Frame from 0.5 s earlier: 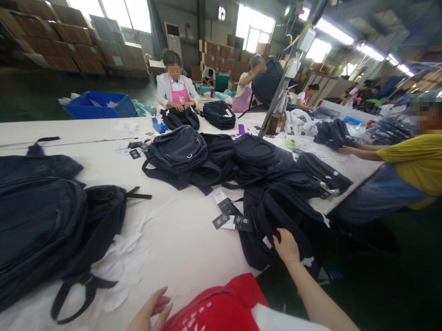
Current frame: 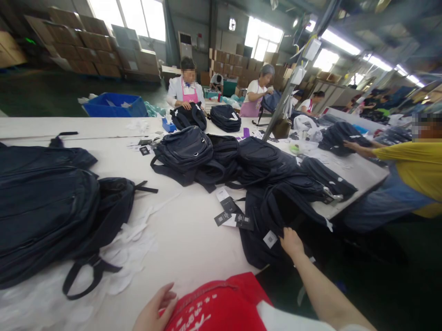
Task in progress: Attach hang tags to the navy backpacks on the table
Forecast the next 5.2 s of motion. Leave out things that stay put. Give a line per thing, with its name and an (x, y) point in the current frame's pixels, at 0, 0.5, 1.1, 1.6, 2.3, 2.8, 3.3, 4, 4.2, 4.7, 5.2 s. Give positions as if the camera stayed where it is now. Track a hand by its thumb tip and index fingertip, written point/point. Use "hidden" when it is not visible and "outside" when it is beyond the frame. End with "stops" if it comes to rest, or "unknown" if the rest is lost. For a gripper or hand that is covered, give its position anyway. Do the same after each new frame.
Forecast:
navy backpack with black padded back: (290, 221) (260, 229) (205, 245) (200, 243) (191, 238) (179, 258) (170, 262) (165, 262) (161, 259) (166, 260) (165, 264)
black and white hang tag set: (225, 211) (225, 211) (225, 211) (225, 211) (225, 211) (225, 211) (225, 211) (225, 211) (216, 205) (215, 205) (202, 188)
left hand: (174, 299)/(173, 289) (169, 295)/(169, 285) (146, 248)/(161, 246) unknown

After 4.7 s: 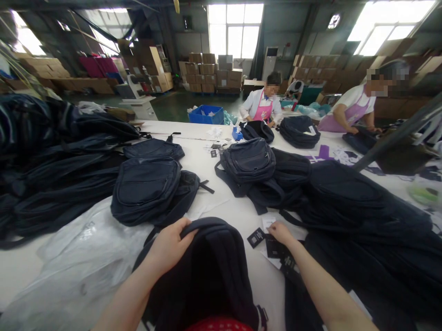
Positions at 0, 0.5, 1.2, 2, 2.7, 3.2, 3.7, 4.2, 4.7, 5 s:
navy backpack with black padded back: (204, 276) (201, 284) outside stops
black and white hang tag set: (264, 236) (260, 227) (119, 285) (157, 284) (161, 257) (171, 236) (169, 265) (164, 272) (158, 276) (161, 274)
left hand: (196, 227)/(194, 233) (191, 250)/(194, 237) (170, 265)/(161, 217) (177, 271)/(177, 266) (166, 248)/(171, 248) (172, 252)/(177, 246) (183, 251)/(184, 248) (178, 252)/(182, 245) (179, 247)/(177, 222) (182, 251)/(189, 244)
right hand: (269, 229)/(270, 234) (275, 198)/(270, 202) (157, 250)/(163, 259) (170, 250)/(180, 238) (184, 230)/(198, 217) (195, 222)/(199, 225) (184, 230)/(187, 243) (183, 235)/(184, 238) (178, 244)/(178, 241) (202, 223)/(199, 222)

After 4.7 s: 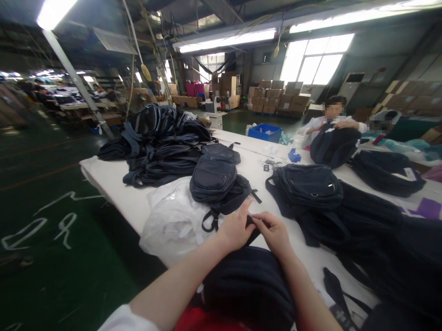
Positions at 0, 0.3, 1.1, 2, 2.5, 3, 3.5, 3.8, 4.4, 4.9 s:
navy backpack with black padded back: (245, 287) (245, 287) (245, 287) (243, 278) (245, 278) (281, 257) (262, 285) (242, 279) (237, 271) (240, 273)
black and white hang tag set: (252, 228) (256, 227) (254, 230) (249, 227) hidden hidden hidden (244, 234) (242, 231) (269, 215)
left hand: (252, 223)/(253, 204) (254, 226)/(258, 224) (251, 227)/(261, 227) (249, 223)/(251, 227) (250, 242)/(248, 247) unknown
right hand: (254, 219)/(251, 219) (282, 209)/(275, 210) (267, 209)/(264, 206) (259, 257)/(255, 245) (266, 251)/(259, 241) (278, 272)/(273, 276) (251, 234)/(256, 208) (244, 252)/(248, 225) (246, 235)/(243, 244) (267, 218)/(265, 214)

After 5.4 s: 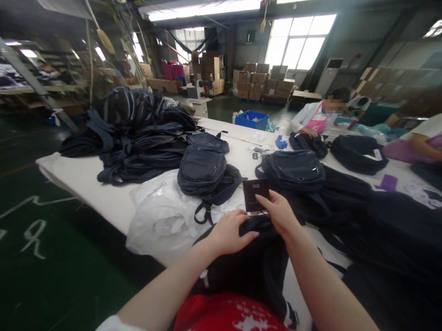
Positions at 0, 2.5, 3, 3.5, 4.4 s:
navy backpack with black padded back: (245, 262) (249, 231) stops
navy backpack with zipped front pocket: (383, 299) (383, 299) outside outside (291, 253)
right hand: (256, 196)/(253, 193) (336, 314)/(343, 307) outside outside (348, 320)/(328, 302)

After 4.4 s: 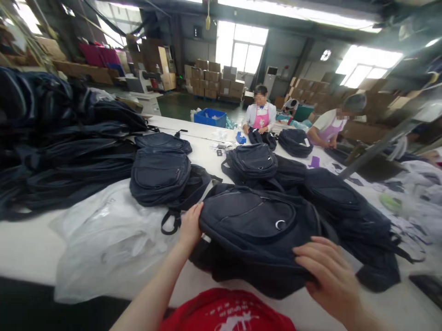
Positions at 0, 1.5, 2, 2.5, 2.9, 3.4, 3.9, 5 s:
navy backpack with zipped front pocket: (261, 230) (234, 219) (238, 228) (235, 227) (235, 229) (232, 226) (230, 216) (228, 215)
left hand: (199, 222)/(205, 207) (252, 260)/(253, 246) (195, 244)/(197, 244) (187, 238)/(184, 237) (175, 246)/(179, 247) (189, 237)/(191, 238) (251, 259)/(253, 252) (240, 238)/(234, 241)

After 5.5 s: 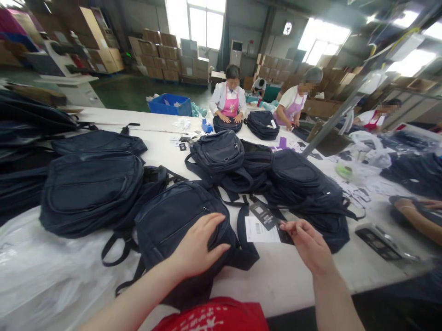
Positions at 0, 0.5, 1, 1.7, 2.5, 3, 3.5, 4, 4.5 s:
black and white hang tag set: (263, 222) (240, 250) (218, 282) outside (165, 311) (184, 299) (183, 298) (184, 303) (184, 306)
left hand: (226, 247)/(226, 221) (243, 257)/(241, 235) (228, 292)/(229, 253) (187, 329)/(196, 304) (181, 281)/(186, 277) (199, 278)/(201, 280) (204, 279)/(205, 281) (202, 291)/(201, 292) (203, 292)/(203, 291)
right hand: (298, 228)/(296, 232) (268, 223)/(270, 233) (237, 242)/(243, 244) (235, 249)/(231, 248) (225, 276)/(225, 278) (208, 274)/(204, 261) (207, 274)/(209, 274) (202, 282)/(199, 270) (205, 278)/(203, 277)

